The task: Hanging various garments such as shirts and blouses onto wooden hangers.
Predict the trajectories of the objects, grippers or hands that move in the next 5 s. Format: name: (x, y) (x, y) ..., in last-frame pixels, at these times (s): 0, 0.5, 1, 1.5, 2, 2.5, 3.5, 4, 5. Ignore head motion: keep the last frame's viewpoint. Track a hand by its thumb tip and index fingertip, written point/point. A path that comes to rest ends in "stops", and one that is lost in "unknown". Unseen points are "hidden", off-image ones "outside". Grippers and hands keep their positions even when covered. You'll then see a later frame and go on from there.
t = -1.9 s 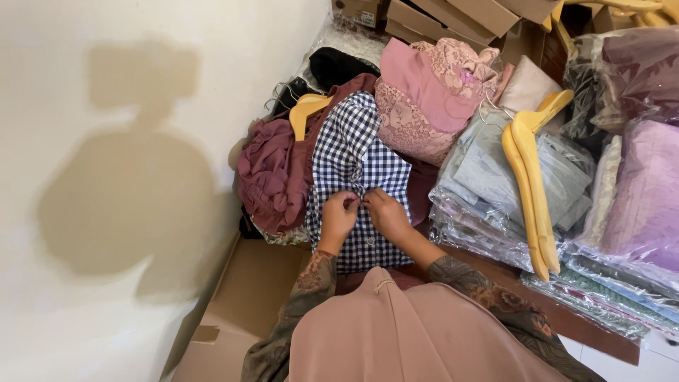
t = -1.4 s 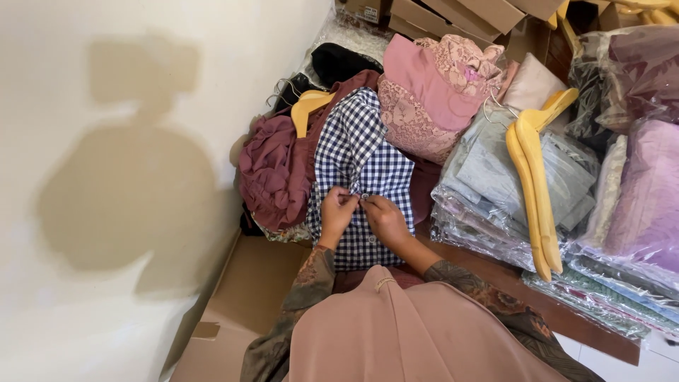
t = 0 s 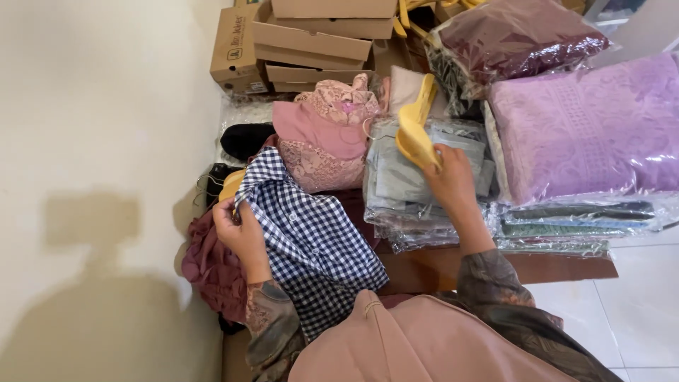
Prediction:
navy and white checkered shirt: (308, 246) (295, 245) (278, 238) (283, 215) (286, 231) (246, 153) (280, 267) (285, 273) (284, 253)
light wooden hanger: (414, 133) (373, 192) (368, 193) (462, 93) (385, 194) (411, 154) (357, 206) (318, 249) (235, 208)
left hand: (244, 201)/(237, 199) (215, 210)/(202, 194) (181, 199)/(163, 179) (243, 202)/(235, 181) (198, 178)/(195, 168) (327, 241)/(320, 215) (210, 207)/(199, 205) (222, 233)/(230, 238) (153, 243)/(175, 241)
right hand: (430, 166)/(437, 146) (388, 218)/(389, 211) (384, 218)/(381, 210) (415, 140)/(408, 140) (389, 221)/(381, 214) (371, 195)/(362, 197) (361, 230)/(355, 223) (354, 214)/(319, 235) (377, 133)/(364, 140)

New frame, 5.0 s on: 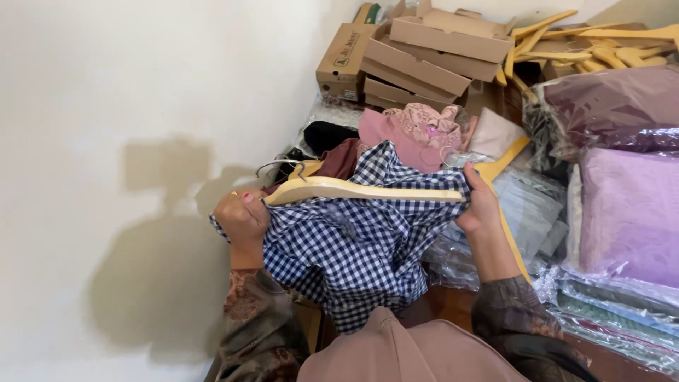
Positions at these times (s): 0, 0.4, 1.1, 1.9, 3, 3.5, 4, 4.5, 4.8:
navy and white checkered shirt: (345, 242) (345, 236) (340, 240) (337, 246) (360, 253) (350, 255) (361, 227) (355, 252) (355, 259)
light wooden hanger: (316, 188) (332, 151) (328, 161) (337, 166) (352, 171) (346, 172) (363, 131) (369, 176) (376, 189)
left hand: (249, 192)/(262, 198) (267, 166)/(265, 185) (260, 174)/(260, 195) (266, 174)/(264, 196) (309, 181)/(290, 190) (308, 186)/(300, 187) (368, 280)/(365, 257) (380, 267)/(371, 231) (396, 302)/(399, 283)
right hand: (466, 162)/(450, 165) (468, 184)/(463, 190) (419, 199)/(418, 181) (450, 197)/(451, 187) (488, 226)/(444, 213) (399, 224)/(400, 204) (416, 192)/(421, 165) (414, 229)/(415, 206) (415, 241)/(419, 218)

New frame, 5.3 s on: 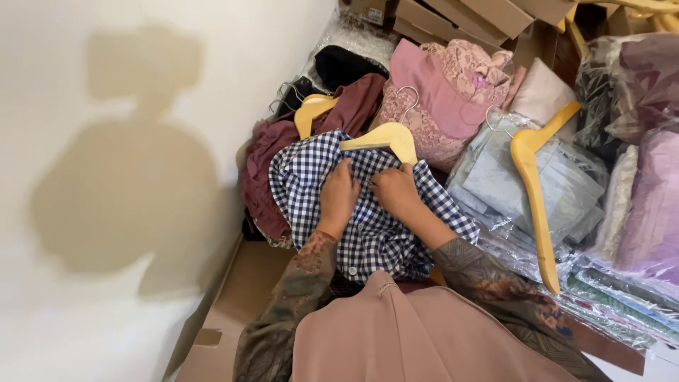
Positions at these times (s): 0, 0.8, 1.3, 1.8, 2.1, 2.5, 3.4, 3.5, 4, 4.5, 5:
left hand: (357, 181)/(348, 160) (354, 180)/(354, 175) (352, 183)/(357, 176) (367, 191)/(361, 184) (366, 190)/(358, 182) (360, 184)/(348, 175) (345, 197)/(342, 193) (343, 198)/(340, 194) (341, 196)/(339, 194) (354, 200)/(350, 194) (355, 203)/(351, 194)
right hand: (372, 191)/(377, 189) (369, 176)/(373, 174) (369, 181)/(374, 174) (366, 190)/(372, 185) (372, 181)/(369, 183) (370, 174)/(370, 177) (357, 214)/(364, 206) (360, 209)/(363, 204) (376, 210)/(371, 214) (364, 224)/(370, 221) (362, 217)/(370, 220)

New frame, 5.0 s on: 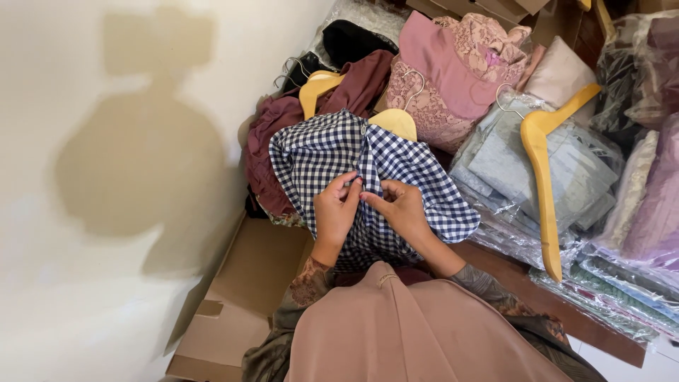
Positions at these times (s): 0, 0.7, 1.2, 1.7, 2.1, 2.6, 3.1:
left hand: (359, 182)/(355, 172) (364, 192)/(357, 173) (368, 191)/(348, 172) (385, 202)/(359, 173) (365, 196)/(356, 180) (360, 193)/(362, 193) (361, 195)/(364, 195)
right hand: (365, 196)/(374, 201) (371, 191)/(381, 200) (374, 184)/(374, 195) (379, 155)/(384, 170) (376, 150)/(376, 154) (376, 199)/(377, 191) (380, 201)/(381, 195)

